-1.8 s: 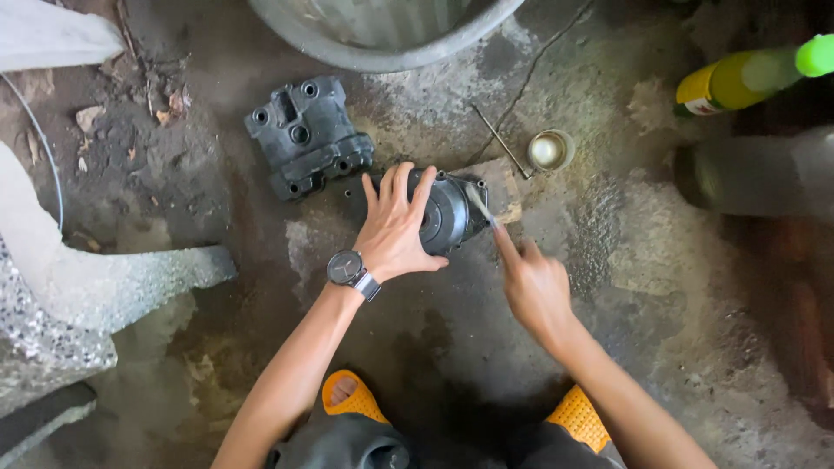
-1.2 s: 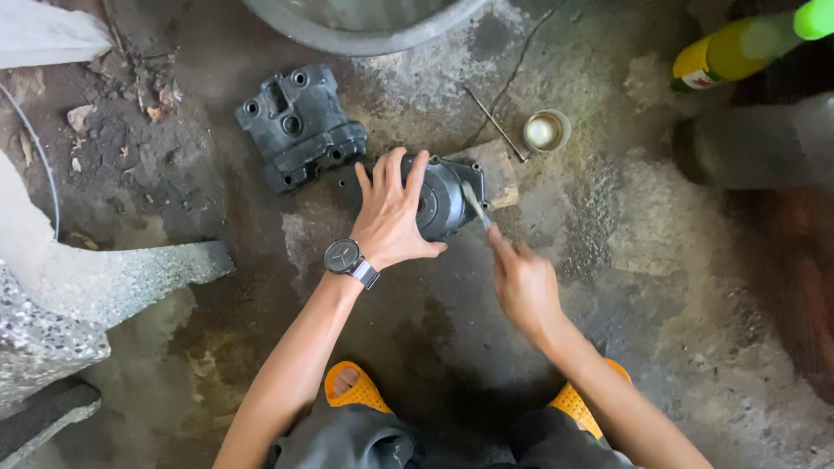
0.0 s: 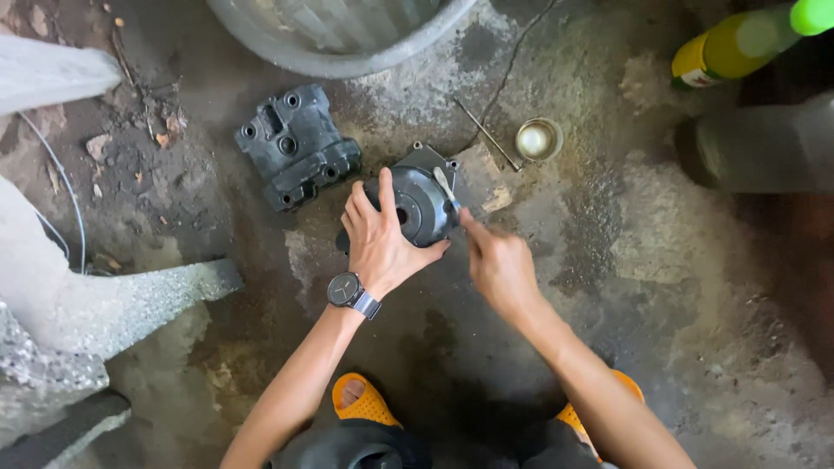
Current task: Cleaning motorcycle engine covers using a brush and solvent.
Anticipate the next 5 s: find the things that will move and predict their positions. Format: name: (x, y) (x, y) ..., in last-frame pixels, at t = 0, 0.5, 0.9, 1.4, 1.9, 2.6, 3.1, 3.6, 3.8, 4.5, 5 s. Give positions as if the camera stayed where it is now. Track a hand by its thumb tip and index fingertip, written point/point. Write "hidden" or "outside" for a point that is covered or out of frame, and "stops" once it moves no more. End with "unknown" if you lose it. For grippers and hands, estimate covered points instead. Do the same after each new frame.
white and blue toothbrush: (453, 199) (463, 214) (460, 218) (463, 208) (544, 143) (467, 226) (463, 209) (467, 206) (469, 203) (467, 208) (462, 183)
right hand: (473, 242)/(462, 212) (469, 246)/(469, 224) (468, 251)/(471, 227) (470, 236)/(472, 215) (560, 158)/(557, 150) (477, 251)/(477, 231) (473, 247)/(475, 224) (478, 243)/(479, 221) (478, 233)/(480, 211) (479, 247)/(478, 228) (487, 226)/(479, 198)

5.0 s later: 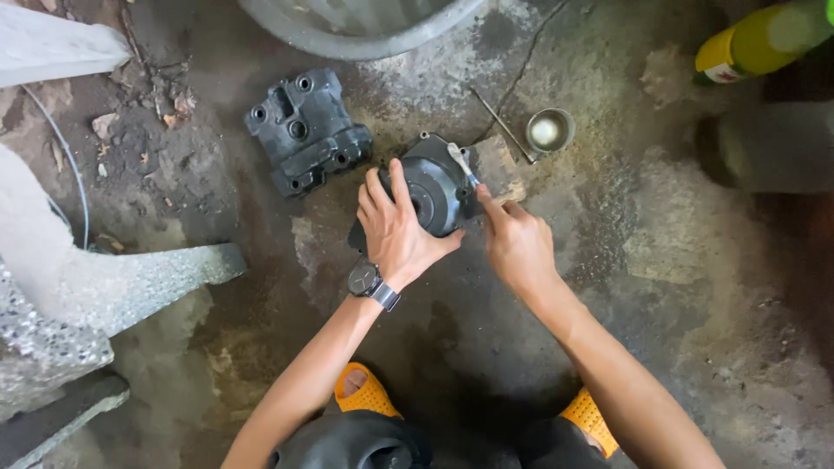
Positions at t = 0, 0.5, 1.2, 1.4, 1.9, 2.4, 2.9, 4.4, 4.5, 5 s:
white and blue toothbrush: (469, 175) (475, 196) (482, 229) (476, 220) (499, 213) (480, 202) (475, 233) (465, 211) (476, 233) (468, 219)
left hand: (456, 235)/(390, 159) (455, 235)/(386, 161) (455, 233)/(386, 162) (454, 231)/(383, 163) (446, 229)/(380, 151) (429, 246)/(388, 154) (428, 215)/(358, 148) (442, 233)/(385, 160) stops
right hand: (493, 220)/(486, 190) (493, 228)/(484, 206) (499, 270)/(492, 246) (490, 253)/(489, 228) (506, 246)/(507, 220) (506, 235)/(500, 208) (497, 269)/(491, 247) (476, 244)/(477, 224) (484, 260)/(482, 237) (476, 254)/(479, 235)

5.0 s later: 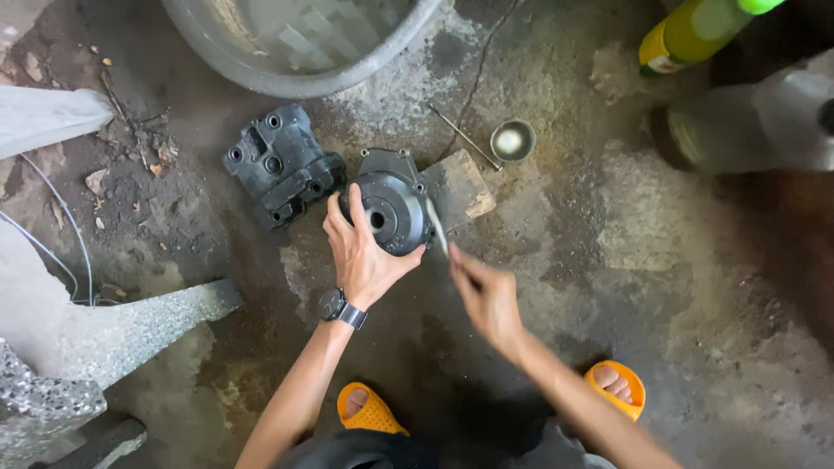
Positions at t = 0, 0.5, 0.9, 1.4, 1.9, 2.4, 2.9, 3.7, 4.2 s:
white and blue toothbrush: (442, 234) (434, 218) (438, 227) (434, 205) (437, 240) (438, 197) (434, 208) (431, 216) (435, 209)
right hand: (453, 268)/(454, 249) (454, 257)/(449, 231) (465, 261)/(451, 233) (465, 245)/(450, 219) (472, 270)/(447, 243) (467, 226)/(457, 204) (458, 238)/(452, 214) (454, 241)/(441, 223) (458, 246)/(445, 218)

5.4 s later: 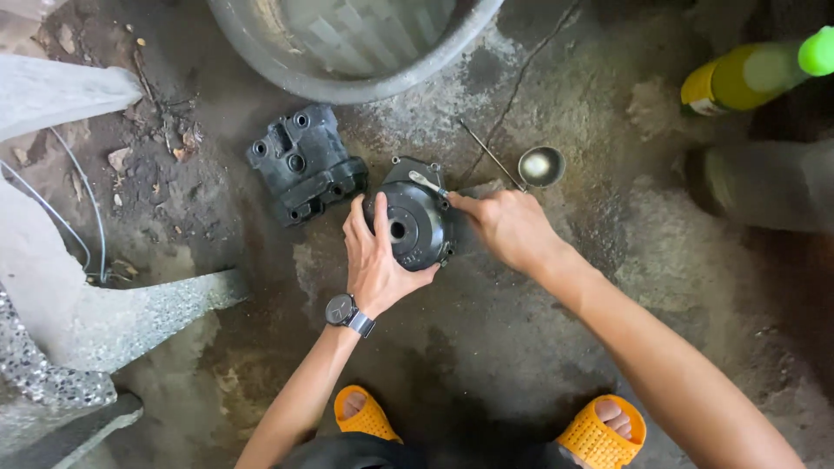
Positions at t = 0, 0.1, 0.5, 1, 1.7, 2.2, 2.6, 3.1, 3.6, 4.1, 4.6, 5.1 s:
white and blue toothbrush: (439, 190) (452, 203) (473, 232) (453, 225) (455, 267) (452, 250) (550, 207) (553, 183) (456, 253) (456, 240) (475, 254) (470, 256)
left hand: (432, 268)/(375, 192) (431, 266)/(375, 191) (428, 267)/(369, 192) (426, 265)/(367, 191) (424, 265)/(366, 193) (425, 265)/(365, 194) (432, 259)/(358, 195) (433, 269)/(385, 189) (434, 259)/(370, 192) (438, 258)/(374, 192) (442, 258)/(376, 191) (445, 252)/(376, 191)
right hand: (471, 219)/(456, 201) (480, 235)/(462, 212) (481, 265)/(478, 239) (464, 263)/(467, 244) (464, 295)/(464, 270) (461, 281)/(465, 258) (565, 245)/(566, 222) (572, 205)/(563, 192) (469, 288)/(465, 260) (468, 286)/(464, 257) (486, 286)/(489, 263) (475, 293)/(478, 266)

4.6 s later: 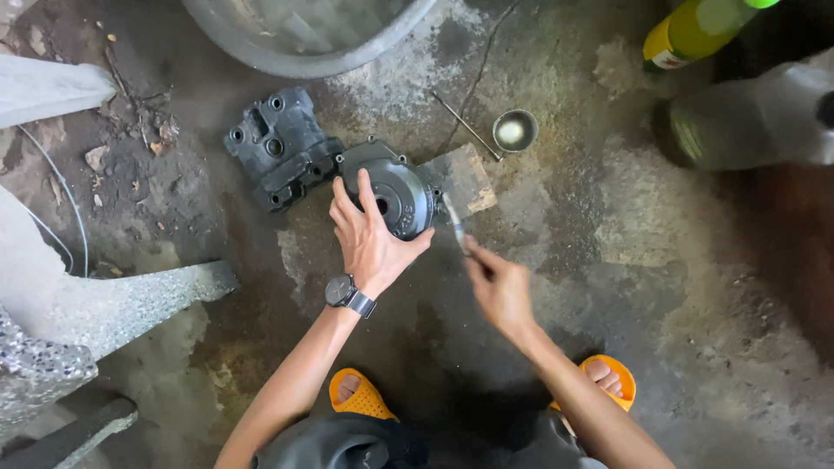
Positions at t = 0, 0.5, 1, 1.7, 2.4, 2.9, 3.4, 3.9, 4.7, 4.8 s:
dark gray domed engine side cover: (390, 193) (389, 192) (392, 192) (380, 238) (387, 233) (391, 236) (393, 240) (403, 248) (394, 261) (386, 254)
white and blue toothbrush: (459, 229) (454, 229) (454, 232) (438, 230) (475, 234) (466, 235) (459, 237) (469, 229) (468, 221) (461, 250)
left hand: (426, 234)/(358, 169) (430, 228)/(358, 168) (440, 226)/(356, 171) (374, 222)/(348, 180) (388, 257)/(346, 170) (387, 261)/(353, 174) (403, 288)/(354, 187) (410, 298)/(368, 192) (390, 309)/(364, 197) (384, 295)/(355, 192)
right hand: (472, 260)/(473, 237) (461, 265)/(462, 238) (459, 267)/(464, 243) (465, 244)/(468, 229) (502, 243)/(498, 226) (497, 249)/(497, 230) (494, 239)/(488, 222) (497, 237)/(493, 228) (497, 245)/(498, 228) (492, 263)/(491, 246)

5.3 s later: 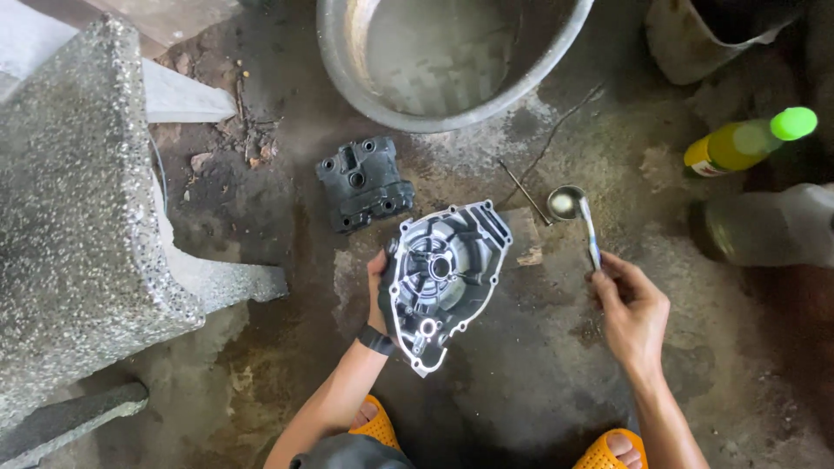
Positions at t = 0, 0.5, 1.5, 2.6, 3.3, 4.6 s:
dark gray domed engine side cover: (440, 278) (442, 280) (435, 301) (429, 271) (450, 283) (451, 279)
white and blue toothbrush: (592, 240) (572, 259) (600, 258) (583, 212) (483, 243) (487, 284)
left hand: (383, 248)/(427, 241) (382, 245)/(427, 242) (385, 244)/(432, 242) (373, 244)/(417, 231) (394, 247)/(440, 246) (396, 263)/(426, 262)
right hand: (597, 274)/(600, 255) (583, 297)/(589, 274) (611, 295)/(619, 274) (609, 225)/(599, 220) (531, 273)/(504, 244) (531, 308)/(510, 289)

